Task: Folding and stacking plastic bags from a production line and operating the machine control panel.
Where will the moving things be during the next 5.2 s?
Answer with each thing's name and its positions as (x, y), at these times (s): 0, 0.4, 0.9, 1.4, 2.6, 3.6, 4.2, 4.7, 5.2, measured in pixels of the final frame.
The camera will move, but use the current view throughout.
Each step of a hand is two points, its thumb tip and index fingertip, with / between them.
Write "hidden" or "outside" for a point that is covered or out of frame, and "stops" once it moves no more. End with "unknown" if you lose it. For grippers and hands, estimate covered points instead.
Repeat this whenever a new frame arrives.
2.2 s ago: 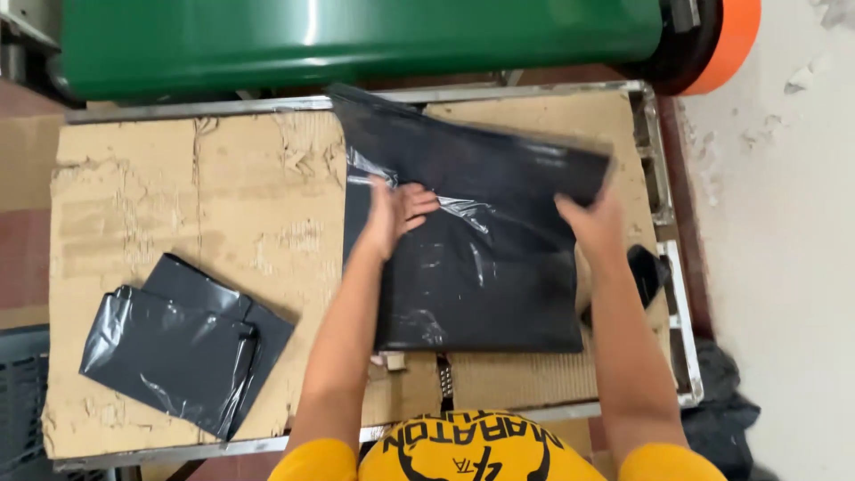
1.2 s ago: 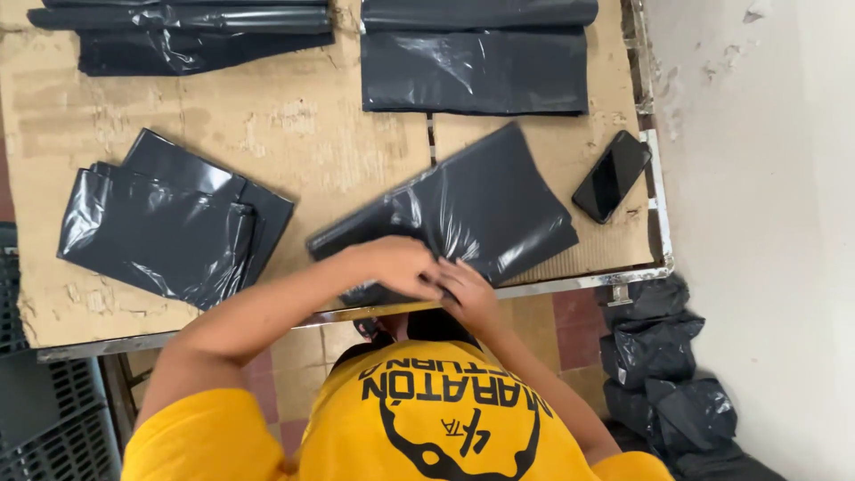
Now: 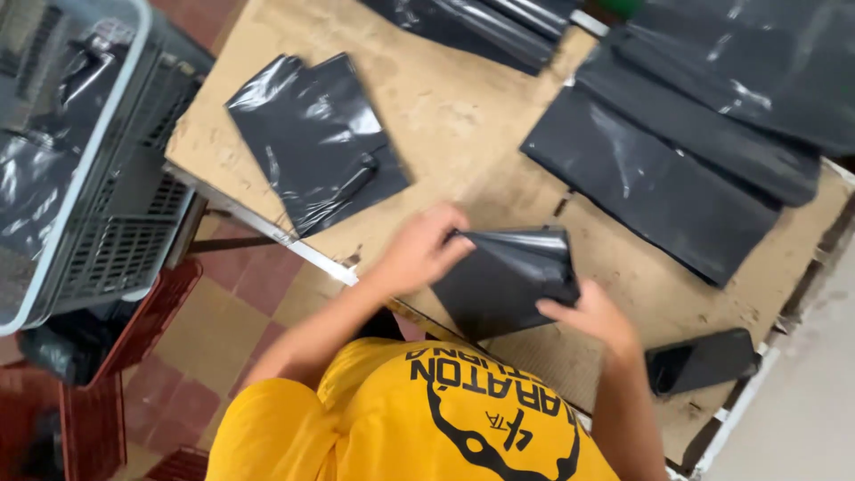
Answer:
black plastic bag bundle: (508, 281) (458, 195) (354, 134) (353, 147) hidden hidden hidden hidden hidden
stack of folded black plastic bags: (318, 140) (330, 155) (326, 153) hidden hidden hidden hidden hidden hidden
black plastic bag bundle: (695, 140) (695, 140) (695, 140) (695, 140) (701, 108) (717, 145) (595, 256) (613, 369) (623, 212)
left hand: (474, 244)/(469, 231) (264, 106)/(260, 91) (299, 45)/(311, 57) (314, 98)/(322, 86) (461, 161)/(464, 139) (625, 256)/(622, 250) (440, 276)/(436, 273) (454, 209)/(498, 247) (585, 112)/(587, 82)
right hand: (542, 313)/(555, 296) (493, 222)/(502, 217) (377, 145)/(395, 137) (374, 146)/(396, 109) (730, 234)/(751, 252) (768, 232)/(773, 219) (601, 391)/(612, 399) outside (764, 216)/(791, 211)

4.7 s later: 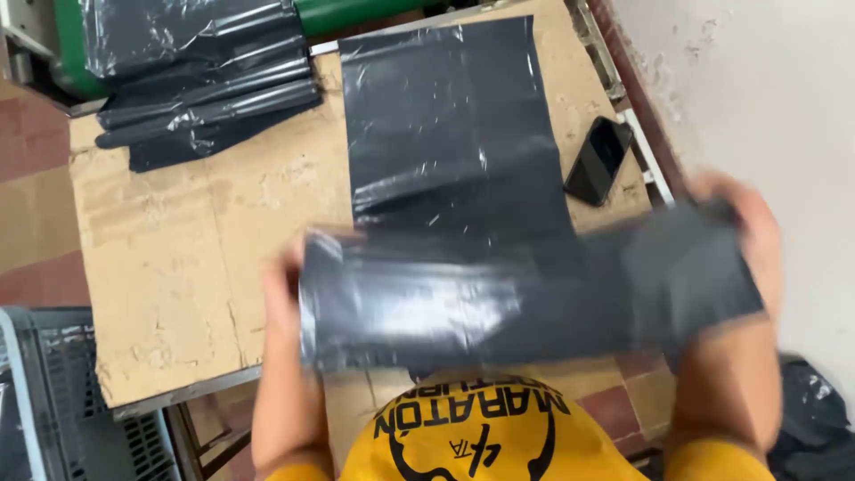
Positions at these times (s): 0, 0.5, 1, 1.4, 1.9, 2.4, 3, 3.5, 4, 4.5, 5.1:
black plastic bag bundle: (488, 240) (451, 149) (467, 151) (477, 207) stops
black plastic bag bundle: (200, 73) (200, 73) (200, 73) (200, 73) (212, 82) (192, 54) (209, 218) (131, 350) (242, 227) (243, 209) (245, 270)
left hand: (274, 248)/(345, 244) (362, 118)/(345, 101) (394, 120)/(433, 131) (324, 167)/(357, 174) (246, 247)/(261, 243) (282, 247)/(290, 235) (136, 348)/(196, 333) outside (102, 210)/(123, 202) (195, 203)/(192, 201) (110, 242)/(157, 240)
right hand: (734, 211)/(705, 219) (532, 67)/(544, 50) (538, 73)/(539, 68) (569, 248)/(559, 233) (302, 122)/(314, 98) (285, 152)/(294, 138) (326, 269)/(336, 258) (382, 386)/(383, 369) (315, 126)/(323, 134) (297, 107)/(301, 57) (350, 269)/(329, 268)

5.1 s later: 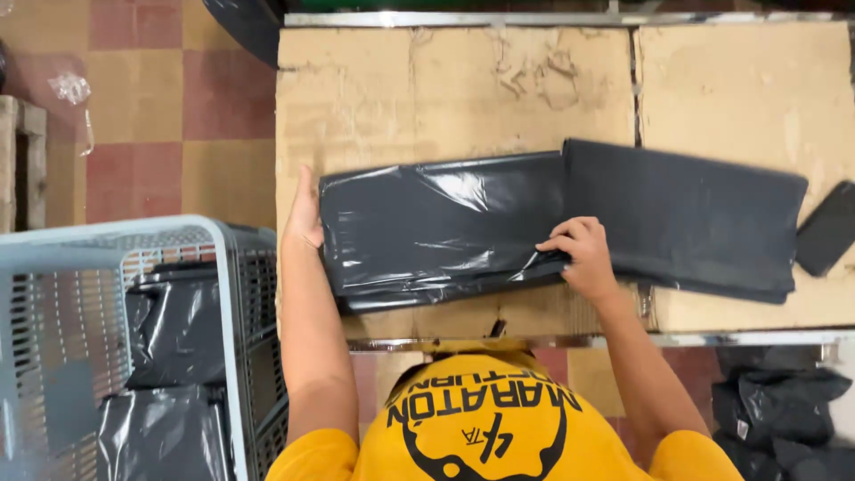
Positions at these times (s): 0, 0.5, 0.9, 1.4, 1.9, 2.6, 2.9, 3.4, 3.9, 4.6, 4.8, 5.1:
black plastic bag bundle: (684, 218) (684, 218) (684, 218) (684, 218) (696, 194) (718, 237) (721, 232) (806, 295) (430, 289) (402, 257) stops
black plastic bag bundle: (444, 230) (442, 247) (453, 289) (457, 286) (430, 279) (430, 279) (430, 279) (430, 279) hidden hidden hidden hidden
black plastic bag bundle: hidden hidden hidden hidden hidden (742, 25) (742, 25) (742, 25) (699, 49) (682, 21) (662, 31) (670, 17)
left hand: (306, 169)/(339, 174) (373, 331)/(370, 298) (434, 382)/(425, 374) (407, 275)/(394, 273) (578, 254)/(585, 247) (688, 188)/(645, 209) (687, 191)/(672, 182) (767, 284)/(758, 276) (382, 247)/(361, 232) (605, 72)/(609, 68) (604, 63)/(604, 65) (589, 68)/(595, 59)
right hand: (556, 253)/(541, 249) (448, 323)/(428, 286) (434, 376)/(430, 346) (562, 315)/(567, 294) (632, 274)/(654, 236) (754, 279)/(710, 275) (734, 301)/(727, 288) (776, 297)/(774, 273) (606, 132)/(635, 86) (702, 52)/(707, 20) (729, 54)/(771, 44) (739, 46)/(748, 41)

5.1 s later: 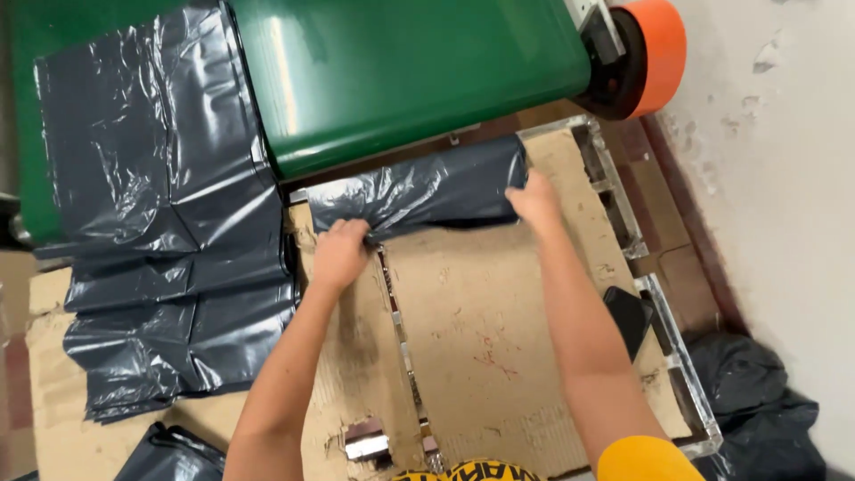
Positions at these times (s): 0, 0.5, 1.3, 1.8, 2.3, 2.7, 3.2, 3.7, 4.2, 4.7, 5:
black plastic bag bundle: (417, 190) (420, 171) outside (441, 315) (459, 268) (452, 270) (480, 275) (489, 365) (510, 405) (532, 388) (532, 399)
left hand: (361, 243)/(365, 233) (302, 244)/(293, 222) outside (281, 282)/(323, 282) (452, 297)/(443, 253) (334, 225)/(317, 218) (377, 264)/(425, 262) (387, 363)/(364, 344) (507, 468)/(485, 459) (470, 374)/(458, 379) (472, 366)/(450, 363)
right hand: (507, 191)/(519, 181) (498, 117)/(523, 93) outside (558, 193)/(549, 203) (518, 172)/(554, 153) (514, 183)/(544, 154) (542, 220)/(560, 186) (608, 426)/(581, 379) outside/(497, 462) (577, 422)/(562, 415) (577, 441)/(560, 427)

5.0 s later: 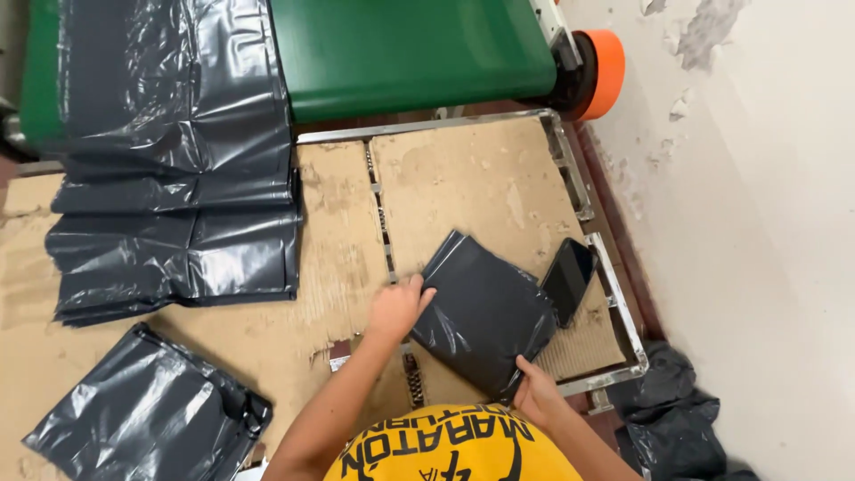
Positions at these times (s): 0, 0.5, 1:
black plastic bag bundle: (484, 314) (482, 306) (428, 333)
left hand: (433, 290)/(413, 287) (439, 269)/(423, 265) (363, 351)/(354, 337)
right hand: (519, 354)/(504, 350) (514, 343)/(502, 339) (464, 322)/(457, 285)

